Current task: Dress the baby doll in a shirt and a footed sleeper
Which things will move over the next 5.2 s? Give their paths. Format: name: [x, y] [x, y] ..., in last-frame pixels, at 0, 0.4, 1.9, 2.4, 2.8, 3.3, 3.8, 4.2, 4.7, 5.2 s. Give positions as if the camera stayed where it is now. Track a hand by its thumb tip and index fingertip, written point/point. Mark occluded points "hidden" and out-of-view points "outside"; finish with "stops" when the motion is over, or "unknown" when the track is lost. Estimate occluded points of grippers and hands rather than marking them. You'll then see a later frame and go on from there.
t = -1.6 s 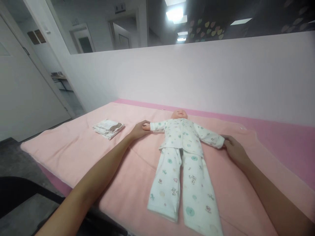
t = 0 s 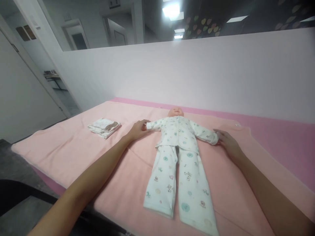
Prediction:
left hand: [153, 131]/[151, 122] [152, 131]/[150, 123] [149, 125]/[149, 122] [148, 122]/[147, 123] [151, 132]/[149, 124] [149, 131]/[148, 124] [147, 131]/[146, 123] [148, 129]/[147, 122] [147, 126]/[148, 123] [145, 127]/[146, 127]
right hand: [217, 134]/[215, 130] [206, 143]/[207, 133] [216, 135]/[213, 134] [217, 134]/[216, 135] [214, 136]/[215, 132] [209, 139]/[212, 134] [210, 142]/[214, 134] [207, 142]/[209, 135] stops

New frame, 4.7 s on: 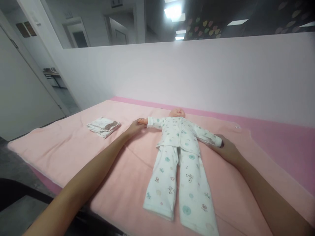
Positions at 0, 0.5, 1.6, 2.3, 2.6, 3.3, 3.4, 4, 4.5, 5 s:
left hand: [147, 126]/[149, 123] [146, 127]/[146, 127] [161, 152]/[158, 148] [158, 149]/[151, 153] [156, 156]/[150, 158] [181, 141]/[183, 128] [180, 141]/[183, 127] [179, 131]/[179, 132] [179, 134]/[178, 134] [178, 134]/[179, 135]
right hand: [209, 144]/[209, 137] [209, 145]/[210, 137] [199, 163]/[199, 159] [204, 162]/[211, 168] [203, 167]/[206, 169] [179, 139]/[178, 124] [180, 138]/[180, 124] [182, 132]/[183, 135] stops

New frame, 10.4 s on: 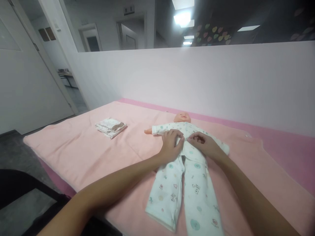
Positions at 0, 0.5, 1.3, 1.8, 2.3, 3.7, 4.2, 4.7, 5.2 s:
left hand: [183, 138]/[184, 139] [183, 138]/[184, 139] [183, 139]/[184, 139] [183, 133]/[183, 134] [183, 128]/[182, 132] stops
right hand: [188, 140]/[190, 140] [188, 140]/[190, 141] [187, 141]/[190, 141] [190, 135]/[191, 135] [187, 130]/[188, 131] stops

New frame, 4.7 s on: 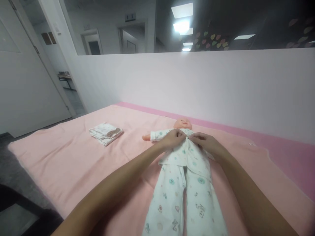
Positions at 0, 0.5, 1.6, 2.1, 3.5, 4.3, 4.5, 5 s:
right hand: [189, 138]/[190, 139] [188, 138]/[190, 140] [186, 130]/[187, 132] [186, 131]/[188, 131] [187, 131]/[189, 133] [189, 131]/[190, 133] [189, 130]/[190, 133] [192, 159]/[195, 156]

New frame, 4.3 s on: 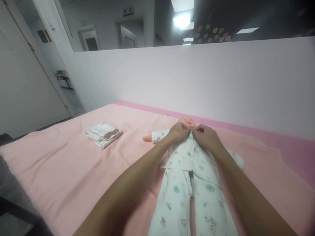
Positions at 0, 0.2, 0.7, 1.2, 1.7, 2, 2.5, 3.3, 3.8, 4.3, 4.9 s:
white patterned baby shirt: [190, 152] [190, 153] [194, 148] [200, 148] [193, 144] [195, 158] stops
white patterned baby pants: [192, 206] [192, 206] [192, 206] [192, 206] [192, 206] [191, 204] [192, 214] [195, 229] outside outside outside
left hand: [191, 131]/[185, 134] [191, 131]/[187, 133] [193, 165]/[185, 155] [172, 146]/[170, 152] [152, 145]/[152, 142] [188, 147]/[179, 133] [187, 165]/[173, 155] [185, 209]/[178, 166] [186, 205]/[174, 178] outside/[171, 188] outside/[173, 215]
right hand: [193, 131]/[194, 133] [194, 131]/[195, 134] [199, 164]/[202, 161] [216, 166]/[226, 179] [245, 183]/[245, 177] [197, 151]/[201, 137] [200, 161]/[211, 163] [217, 223]/[208, 178] outside/[214, 186] outside/[223, 213] outside

